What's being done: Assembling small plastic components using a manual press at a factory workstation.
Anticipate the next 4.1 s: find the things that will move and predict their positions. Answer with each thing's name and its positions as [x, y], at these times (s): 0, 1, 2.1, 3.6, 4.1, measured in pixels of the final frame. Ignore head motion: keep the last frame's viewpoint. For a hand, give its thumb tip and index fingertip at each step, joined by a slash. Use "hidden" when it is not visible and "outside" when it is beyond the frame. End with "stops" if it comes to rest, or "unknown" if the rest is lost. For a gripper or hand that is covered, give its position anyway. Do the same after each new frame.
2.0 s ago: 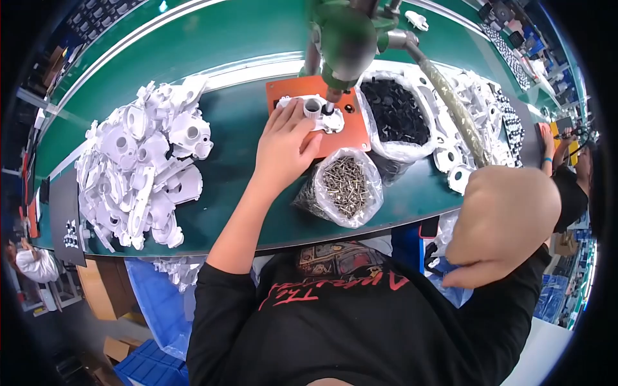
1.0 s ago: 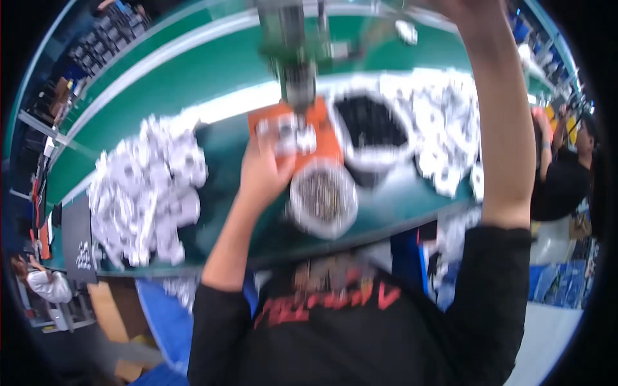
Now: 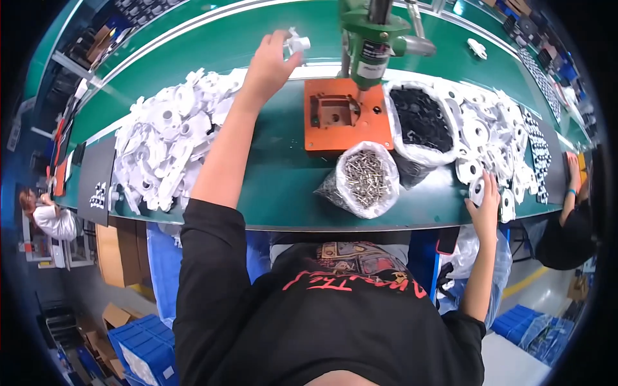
white plastic assembly with black insert: [295, 43] [429, 35] stops
white plastic housing with socket: hidden [279, 132] [365, 142] [346, 104] [342, 108]
white plastic cover with hole: [478, 190] [398, 192] [379, 154] hidden hidden
left hand: [300, 51]/[288, 35] [245, 108]/[248, 97] [373, 174]/[359, 150] [340, 122]/[339, 108] [344, 128]/[340, 118]
right hand: [472, 202]/[486, 170] [402, 186]/[398, 157] [386, 152]/[393, 116] [364, 97]/[362, 97] [355, 106]/[358, 96]

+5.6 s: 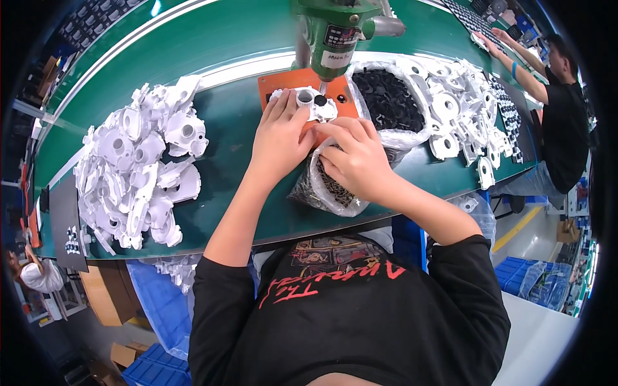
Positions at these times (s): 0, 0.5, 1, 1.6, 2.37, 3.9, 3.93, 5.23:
press lever with wrapped handle: [386, 8] [386, 8] [386, 8] [386, 8] [386, 8] [425, 92] [423, 89] outside
white plastic housing with socket: [306, 104] [305, 104] [307, 102] [305, 104] [307, 102] [308, 101] [307, 102] [302, 78]
left hand: [310, 128]/[304, 106] [307, 129]/[302, 106] [314, 127]/[305, 109] [314, 127]/[304, 112] [311, 128]/[301, 115] [321, 138]/[303, 111] [319, 139]/[300, 111] [315, 108]/[299, 91]
right hand: [328, 159]/[329, 153] [330, 162]/[331, 157] [337, 96]/[336, 95] [330, 93]/[325, 84] [321, 99]/[316, 87] [404, 238]/[426, 207] [412, 242]/[430, 209] outside

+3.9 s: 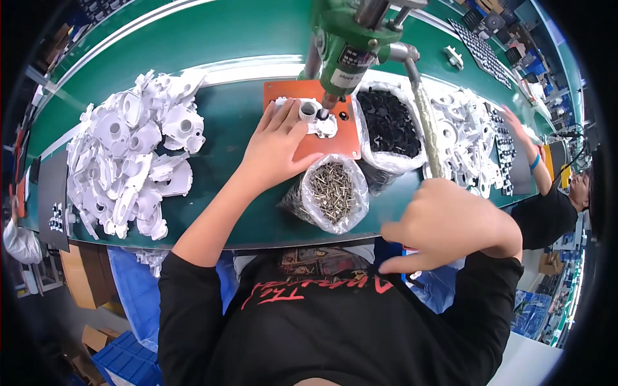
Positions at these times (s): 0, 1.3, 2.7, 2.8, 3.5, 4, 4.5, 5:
press lever with wrapped handle: [426, 118] [398, 2] stops
white plastic housing with socket: [309, 115] [307, 90] [241, 22] stops
white plastic housing with socket: [183, 125] [183, 125] [183, 125] [183, 130] [277, 120] [387, 165] [378, 134] [317, 77]
white plastic cover with hole: hidden hidden [443, 122] [448, 127] [419, 144] [375, 161] hidden hidden
left hand: [315, 153]/[300, 122] [315, 121]/[302, 101] [195, 89]/[183, 72] [187, 115]/[176, 96] [244, 117]/[251, 108] [355, 168]/[357, 154] [318, 135]/[310, 126] [283, 93]/[282, 88]
right hand: [396, 267]/[417, 237] outside [446, 118]/[448, 112] [458, 115]/[447, 110] [444, 141]/[422, 111] [369, 196]/[380, 119] [398, 153]/[395, 112] [416, 135]/[408, 127]

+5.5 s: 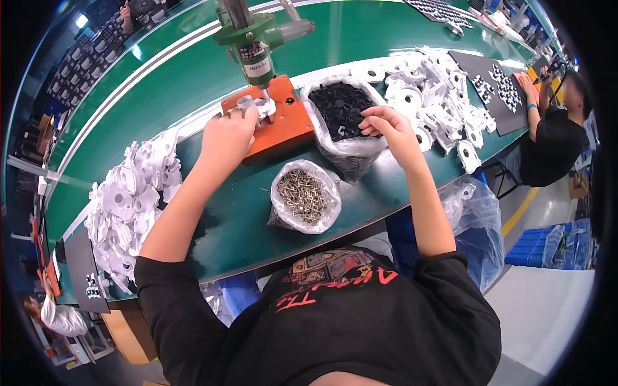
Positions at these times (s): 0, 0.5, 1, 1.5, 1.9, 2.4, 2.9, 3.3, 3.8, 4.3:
left hand: [242, 128]/[244, 117] [253, 125]/[252, 118] [268, 131]/[259, 123] [282, 135]/[261, 115] stops
right hand: [371, 117]/[362, 114] [355, 107]/[351, 102] [338, 98]/[336, 88] [338, 92]/[337, 86] [279, 99]/[281, 98] [277, 105]/[281, 85] [299, 185]/[297, 177] [294, 190]/[294, 184] [293, 104]/[296, 99] [281, 97]/[284, 94]

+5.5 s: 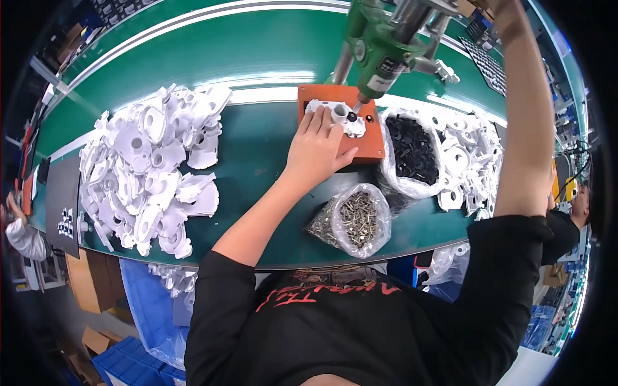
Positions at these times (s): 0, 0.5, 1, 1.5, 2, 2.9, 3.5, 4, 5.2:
press lever with wrapped handle: [436, 34] [456, 125] [514, 111] [434, 49] [434, 49] hidden hidden hidden hidden
white plastic housing with socket: [338, 117] [346, 114] [340, 114] [340, 120] [270, 64] [301, 53] stops
white plastic housing with socket: hidden hidden hidden hidden hidden hidden [243, 88] [387, 199] [398, 182]
white plastic cover with hole: hidden hidden hidden hidden hidden [455, 219] [472, 209] [406, 206] hidden
white plastic cover with hole: hidden hidden [460, 205] [460, 205] [460, 205] [441, 228] [449, 238] stops
left hand: [347, 148]/[332, 125] [350, 145]/[335, 122] [332, 117]/[325, 94] [320, 105]/[313, 93] [254, 53]/[246, 48] [146, 101]/[138, 100] [207, 95]/[211, 77] [388, 205]/[391, 174] [376, 194]/[373, 174]

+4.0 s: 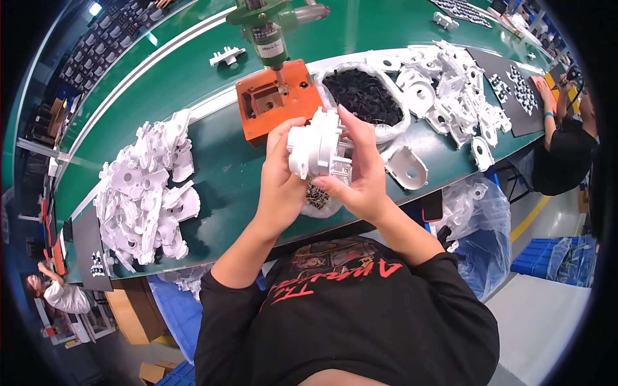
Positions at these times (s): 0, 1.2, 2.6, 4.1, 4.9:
white plastic housing with socket: [307, 150] [315, 130] [273, 95] stops
left hand: [315, 156]/[309, 126] [302, 150]/[294, 134] [284, 110]/[275, 101] stops
right hand: [311, 178]/[342, 103] [338, 172]/[348, 98] [347, 74]/[352, 74] [292, 83]/[294, 86] [291, 85]/[297, 84]

